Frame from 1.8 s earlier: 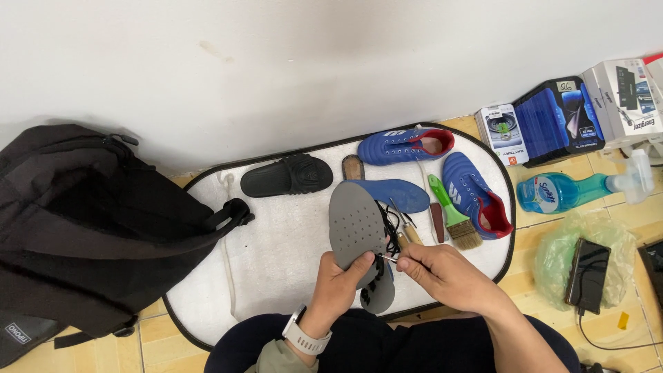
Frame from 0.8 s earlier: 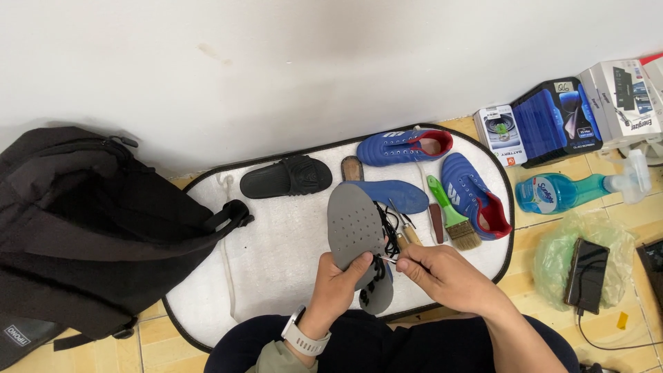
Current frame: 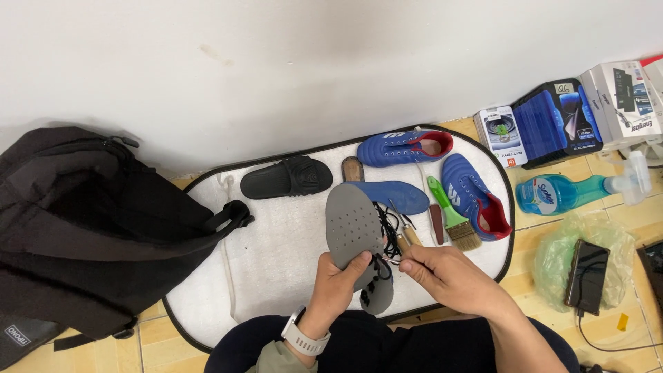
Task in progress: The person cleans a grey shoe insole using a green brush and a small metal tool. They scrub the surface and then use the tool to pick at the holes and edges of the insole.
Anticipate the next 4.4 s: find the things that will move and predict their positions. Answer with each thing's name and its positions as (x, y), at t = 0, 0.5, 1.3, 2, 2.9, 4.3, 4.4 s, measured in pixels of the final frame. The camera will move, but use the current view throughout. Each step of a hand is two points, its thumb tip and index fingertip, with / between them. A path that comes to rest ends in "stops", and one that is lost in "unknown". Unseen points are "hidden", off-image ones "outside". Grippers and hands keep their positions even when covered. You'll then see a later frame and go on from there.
small metal pick tool: (397, 263) (395, 262) (406, 250) (402, 254) (401, 258) (410, 261) (415, 256)
black lace threaded through insole: (375, 279) (376, 281) (373, 268) (377, 269) (385, 264) stops
left hand: (370, 252)/(381, 239) (372, 252)/(383, 240) (363, 241)/(374, 236) (372, 251)/(381, 241) (377, 255)/(385, 243) (375, 255)/(384, 251) (374, 256)/(383, 252)
right hand: (403, 266)/(411, 276) (399, 265)/(409, 277) (411, 254)/(417, 271) (404, 258)/(419, 270) (404, 261)/(417, 268) (415, 267)/(425, 271) (422, 262)/(422, 264)

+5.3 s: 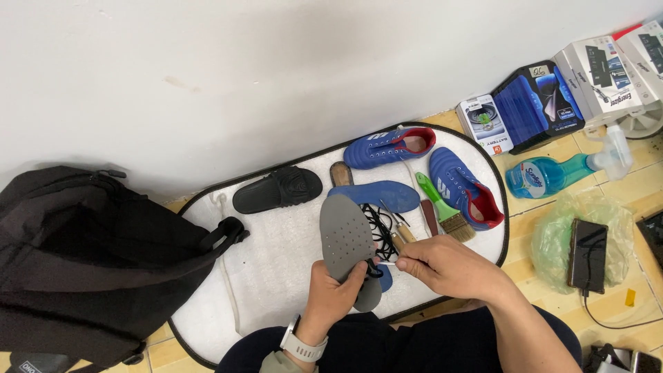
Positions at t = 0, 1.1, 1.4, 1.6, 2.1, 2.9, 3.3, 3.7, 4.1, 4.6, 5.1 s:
left hand: (364, 261)/(375, 249) (368, 263)/(378, 250) (368, 262)/(377, 249) (368, 261)/(375, 248) (365, 259)/(373, 248) (368, 261)/(376, 247) (367, 262)/(376, 248) (373, 252)/(375, 265) (364, 261)/(372, 248) stops
right hand: (397, 265)/(418, 275) (392, 267)/(412, 275) (391, 268)/(413, 276) (391, 270)/(410, 278) (389, 271)/(412, 280) (392, 264)/(404, 277) (391, 262)/(406, 274) (393, 261)/(394, 274) (396, 263)/(418, 273) (389, 264)/(407, 275) (389, 273)/(407, 281)

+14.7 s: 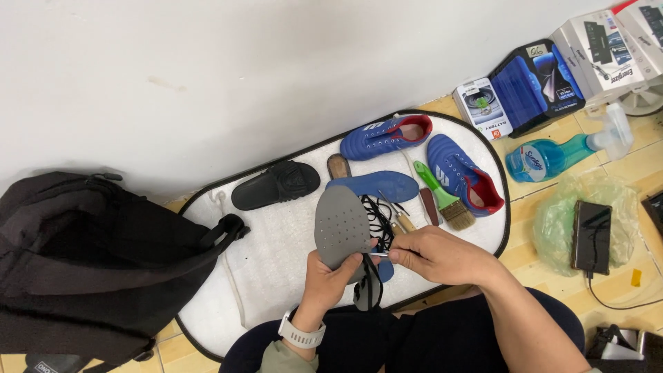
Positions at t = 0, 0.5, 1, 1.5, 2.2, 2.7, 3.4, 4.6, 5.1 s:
right hand: (388, 256)/(404, 268) (385, 260)/(402, 269) (385, 256)/(394, 268) (385, 261)/(403, 270) (386, 256)/(400, 266) (384, 256)/(400, 266) (385, 256)/(390, 266) (380, 255)/(388, 268) (384, 258)/(401, 268)

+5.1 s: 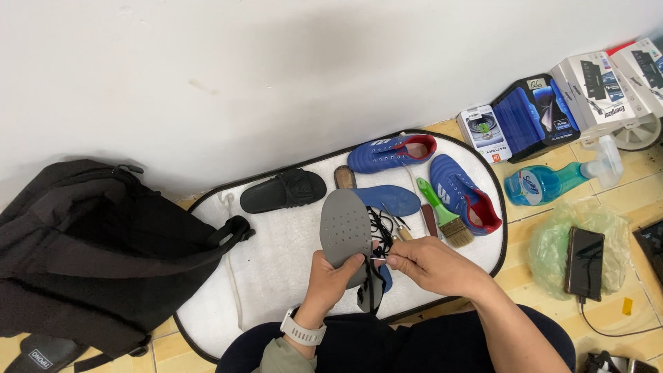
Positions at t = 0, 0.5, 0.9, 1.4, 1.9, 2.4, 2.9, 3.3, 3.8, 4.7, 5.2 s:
grey perforated insole: (348, 245) (331, 239) (337, 239) (344, 237) (340, 240) (342, 236) (372, 215) (374, 228) (379, 237) (381, 250) (382, 253)
small metal pick tool: (384, 259) (450, 222) (366, 250) (397, 229) (448, 202) (419, 221) (403, 232) (394, 237) (390, 243) (389, 250) (385, 255)
black lace threaded through insole: (372, 282) (354, 264) (360, 265) (370, 248) (388, 231) (363, 258) (381, 250) (386, 269) (370, 262) stops
left hand: (363, 253)/(371, 241) (342, 249)/(352, 232) (352, 246)/(350, 245) (357, 247)/(353, 239) (353, 248)/(349, 239) (355, 248)/(350, 236) (376, 256)/(353, 238) (372, 248)/(364, 237) (369, 251)/(367, 240) (364, 256)/(368, 245) (366, 260)/(369, 247)
right hand: (388, 261)/(403, 273) (454, 218)/(467, 236) (352, 276)/(368, 253) (390, 245)/(387, 240) (439, 208)/(437, 206) (406, 225)/(399, 221) (382, 229)/(402, 247) (375, 240)/(366, 231) (398, 246)/(396, 240) (394, 252)/(393, 247) (390, 255)/(390, 253)

